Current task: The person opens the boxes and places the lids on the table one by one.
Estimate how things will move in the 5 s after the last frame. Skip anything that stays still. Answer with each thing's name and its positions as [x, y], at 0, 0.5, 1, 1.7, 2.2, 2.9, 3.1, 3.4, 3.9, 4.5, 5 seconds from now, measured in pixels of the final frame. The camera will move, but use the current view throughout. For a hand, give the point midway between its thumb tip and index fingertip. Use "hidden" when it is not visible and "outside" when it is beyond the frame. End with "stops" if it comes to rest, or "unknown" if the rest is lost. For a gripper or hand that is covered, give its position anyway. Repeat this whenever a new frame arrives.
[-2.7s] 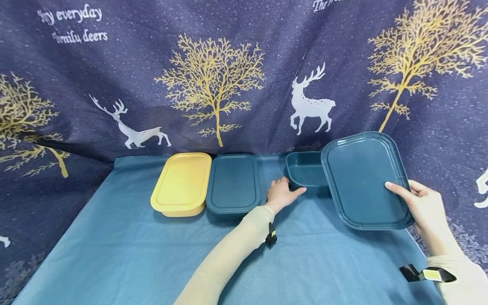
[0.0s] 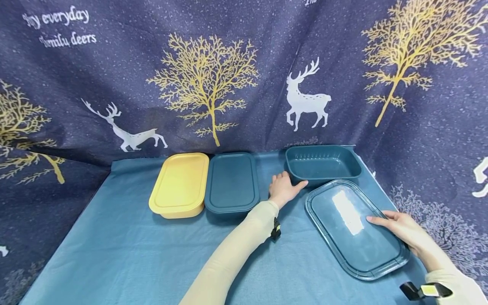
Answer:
left hand: [298, 180] [298, 180] [297, 179] [297, 179] [295, 181] [292, 173] [289, 168] [283, 164] [262, 162] [238, 181] [226, 194]
right hand: [373, 215] [378, 215] [380, 218] [380, 216] [380, 217] [380, 212] [379, 205] [363, 192] [318, 177] [274, 181] [261, 192]

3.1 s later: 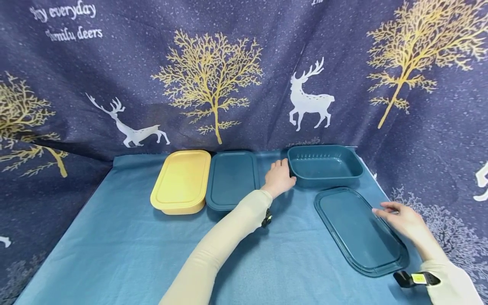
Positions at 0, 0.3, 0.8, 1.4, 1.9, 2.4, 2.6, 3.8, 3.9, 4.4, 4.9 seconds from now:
left hand: [291, 168] [285, 164] [264, 161] [240, 179] [227, 192] [223, 195] [221, 197] [226, 203] [227, 204] [222, 188] [217, 183]
right hand: [380, 206] [364, 193] [320, 177] [276, 180] [263, 191] [257, 192] [257, 192] [264, 190] [265, 189] [268, 191] [266, 196]

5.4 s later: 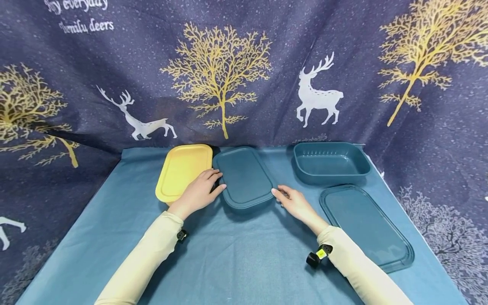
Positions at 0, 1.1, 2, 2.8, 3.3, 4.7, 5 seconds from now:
teal plastic box: [245, 188] [239, 191] [240, 191] [242, 186] [246, 182] [250, 175] [250, 175]
teal plastic lid: [245, 177] [239, 182] [240, 182] [242, 177] [246, 174] [250, 167] [250, 165]
yellow box with lid: [184, 174] [172, 178] stops
left hand: [223, 181] [219, 196] [208, 183] [214, 185] [217, 188] [225, 185] [226, 183]
right hand: [274, 188] [275, 181] [271, 198] [277, 188] [281, 177] [282, 165] [281, 164]

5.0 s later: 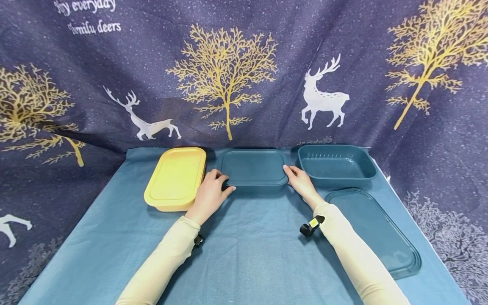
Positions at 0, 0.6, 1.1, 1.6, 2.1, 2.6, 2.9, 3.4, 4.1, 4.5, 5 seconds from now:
left hand: [230, 184] [228, 178] [223, 177] stops
right hand: [285, 166] [286, 166] [286, 166] [285, 165] [285, 165] [271, 167] [262, 179] [260, 182] [260, 181] [260, 178] [260, 177]

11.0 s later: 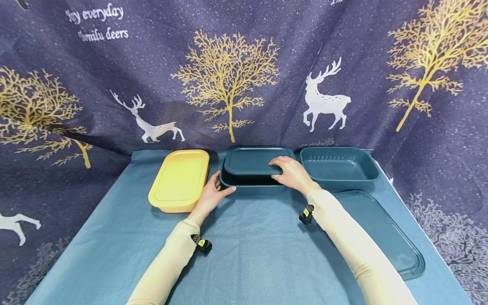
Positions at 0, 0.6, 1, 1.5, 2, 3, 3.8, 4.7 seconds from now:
teal plastic lid: [259, 161] [259, 161] [259, 161] [259, 161] [259, 161] [259, 159] [259, 154] [261, 146]
right hand: [269, 171] [271, 169] [273, 168] [273, 168] [273, 168] [275, 166] [276, 163] [283, 157]

